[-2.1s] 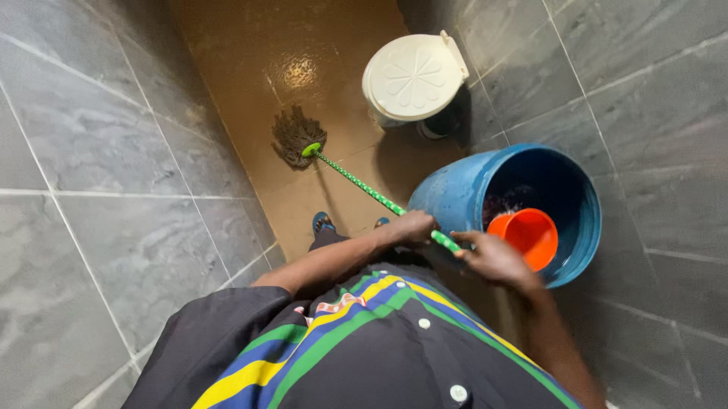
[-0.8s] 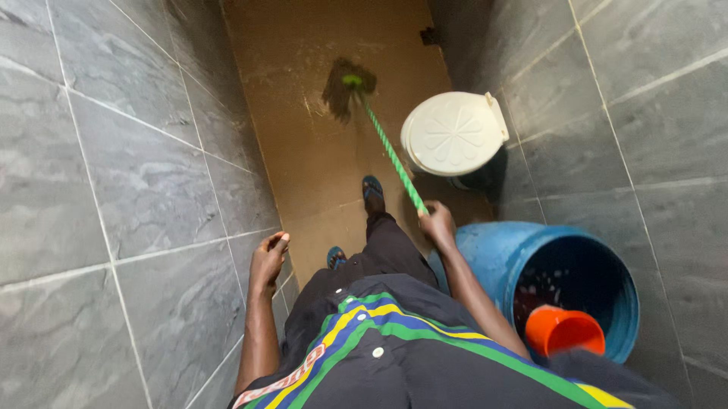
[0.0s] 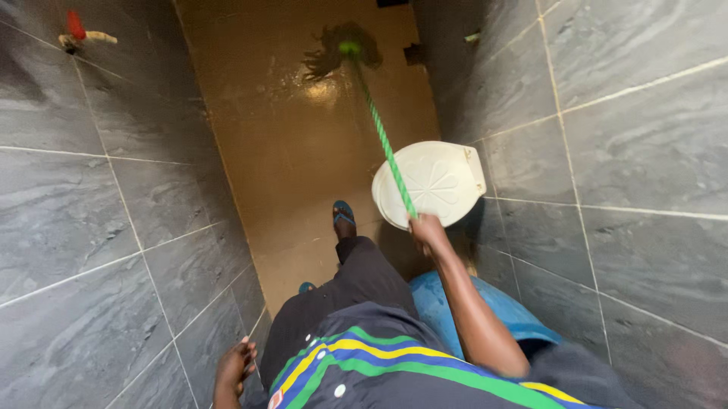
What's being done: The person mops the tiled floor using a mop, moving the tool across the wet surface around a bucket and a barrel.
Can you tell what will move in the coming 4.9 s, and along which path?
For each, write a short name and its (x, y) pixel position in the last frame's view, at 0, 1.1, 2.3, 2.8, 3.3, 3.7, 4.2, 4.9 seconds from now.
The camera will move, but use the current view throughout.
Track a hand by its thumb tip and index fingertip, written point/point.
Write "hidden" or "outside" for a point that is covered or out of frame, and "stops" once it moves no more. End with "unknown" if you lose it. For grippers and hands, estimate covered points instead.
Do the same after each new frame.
string mop with green patterned handle: (377, 119) (442, 67) (463, 126) (448, 112) (390, 122) (400, 49) (366, 96) (312, 70)
left hand: (248, 326)/(256, 330) (237, 292)/(238, 291) (259, 308)/(260, 305) (261, 315)/(264, 310) (281, 243)/(275, 231) (337, 200)/(330, 181) (293, 208)/(287, 196) (273, 249)/(268, 237)
right hand: (409, 214)/(412, 230) (474, 134)/(473, 120) (509, 208)/(507, 191) (471, 176)/(471, 167) (400, 215)/(409, 184) (407, 104)/(411, 96) (395, 195)/(394, 170) (327, 137)/(331, 141)

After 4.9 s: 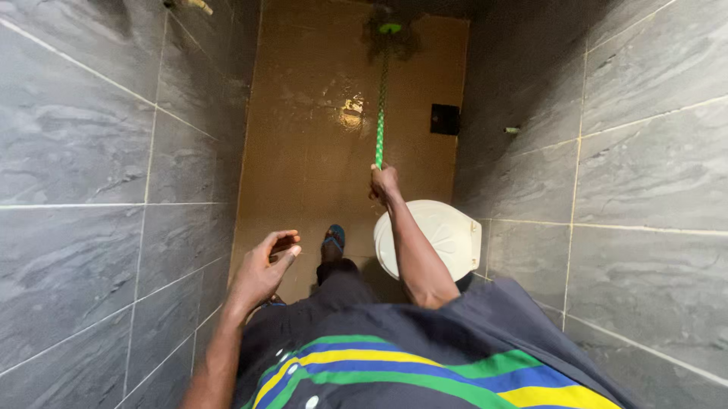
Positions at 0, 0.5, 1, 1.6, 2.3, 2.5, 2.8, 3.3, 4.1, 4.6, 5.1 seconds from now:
string mop with green patterned handle: (382, 102) (362, 208) (297, 158) (349, 199) (289, 170) (311, 195) (276, 152) (285, 153) (283, 220) (322, 253) (330, 112)
left hand: (296, 249)/(294, 235) (267, 280)/(266, 264) (42, 254)/(29, 250) (257, 301)/(262, 289) outside outside (11, 281)/(17, 284) (153, 350)/(155, 333) (125, 393)/(134, 369) (145, 377)/(152, 360) (184, 297)/(189, 282)
right hand: (371, 164)/(372, 168) (421, 323)/(421, 305) (309, 223)/(315, 219) (421, 304)/(427, 288) (348, 258)/(345, 237) (381, 285)/(381, 261) (307, 212)/(320, 205) (320, 220)/(326, 220) (306, 283)/(313, 298) (362, 346)/(359, 345) (347, 166)/(338, 164)

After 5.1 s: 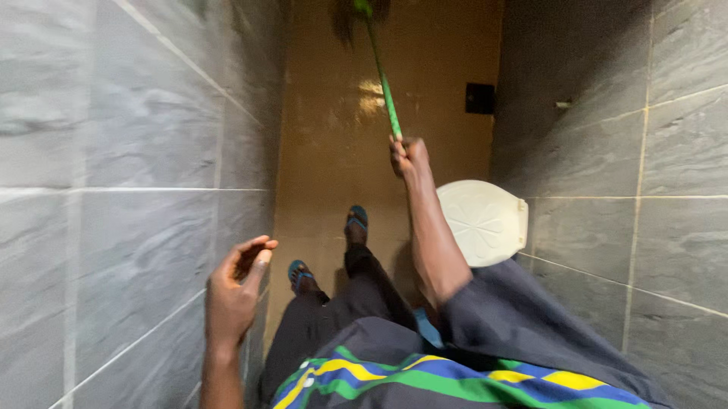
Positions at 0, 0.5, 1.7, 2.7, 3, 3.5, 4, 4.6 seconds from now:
string mop with green patterned handle: (381, 74) (456, 98) (422, 89) (372, 112) (325, 99) (337, 173) (298, 203) (348, 279)
left hand: (266, 254)/(267, 240) (349, 216)/(347, 204) (290, 255)/(288, 246) (265, 305)/(262, 300) (266, 295)/(259, 286) (264, 336)/(259, 324) (228, 361)/(226, 340) (237, 370)/(241, 351)
right hand: (398, 131)/(389, 130) (446, 186)/(441, 180) (462, 201)/(464, 177) (433, 207)/(434, 185) (341, 175)/(349, 153) (396, 269)/(397, 239) (336, 274)/(341, 266) (402, 381)/(397, 396)

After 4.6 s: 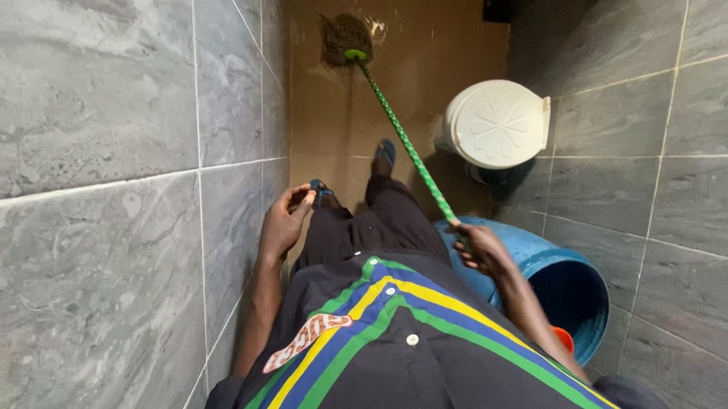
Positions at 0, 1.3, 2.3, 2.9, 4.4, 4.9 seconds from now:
string mop with green patterned handle: (399, 131) (443, 53) (459, 41) (449, 109) outside outside
left hand: (311, 195)/(310, 187) (448, 139)/(439, 128) (434, 147)/(428, 138) (329, 142)/(330, 134) (427, 36)/(420, 36) (435, 26)/(425, 31)
right hand: (455, 219)/(451, 233) (464, 142)/(465, 126) (478, 123)/(474, 113) (458, 170)/(445, 179) outside outside

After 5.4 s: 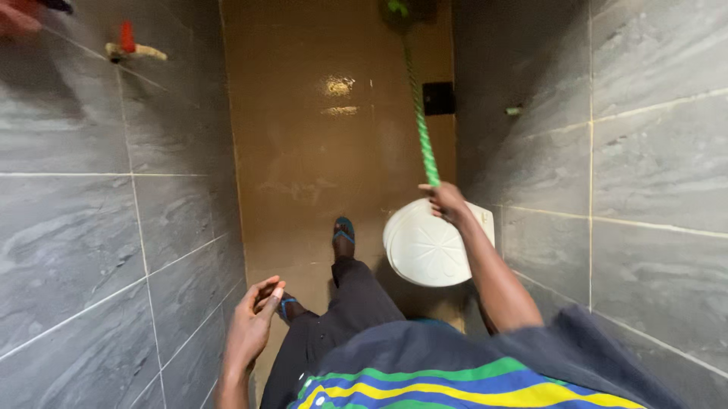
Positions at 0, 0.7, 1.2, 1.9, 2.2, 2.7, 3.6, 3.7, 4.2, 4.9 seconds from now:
string mop with green patterned handle: (415, 91) (323, 105) (276, 117) (291, 160) (258, 145) (233, 136) (326, 215) (326, 231) (259, 233) (265, 316)
left hand: (277, 293)/(276, 281) (209, 372)/(210, 360) (212, 365)/(212, 348) (223, 359)/(223, 342) (224, 366)/(224, 352) (214, 394)/(213, 376) (218, 390)/(221, 369) (213, 391)/(216, 369) outside outside
right hand: (427, 183)/(419, 187) (325, 172)/(327, 194) (284, 188)/(284, 198) (373, 236)/(388, 252) (318, 216)/(329, 231) (273, 186)/(271, 190) (373, 313)/(385, 327) (379, 322)/(389, 338) (274, 306)/(285, 314) outside

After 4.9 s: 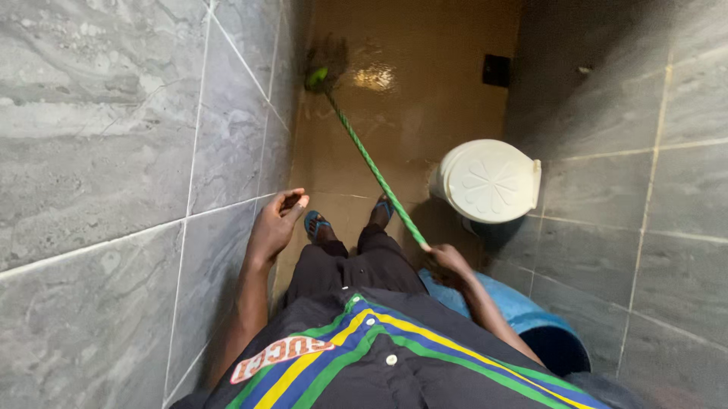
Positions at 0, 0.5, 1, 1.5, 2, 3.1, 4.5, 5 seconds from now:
string mop with green patterned handle: (363, 152) (374, 81) (434, 181) (448, 101) (460, 177) (432, 146) (436, 134) (451, 132)
left hand: (306, 200)/(303, 193) (321, 211)/(318, 203) (354, 193)/(350, 186) (403, 195)/(395, 186) (442, 210)/(437, 201) (403, 192)/(390, 194) (390, 182)/(392, 164) (416, 181)/(409, 183)
right hand: (421, 250)/(421, 254) (413, 153)/(422, 170) (480, 288)/(463, 298) (454, 178)/(447, 190) (472, 277)/(457, 278) (379, 192)/(369, 191) (376, 181)/(365, 179) (395, 188)/(390, 181)

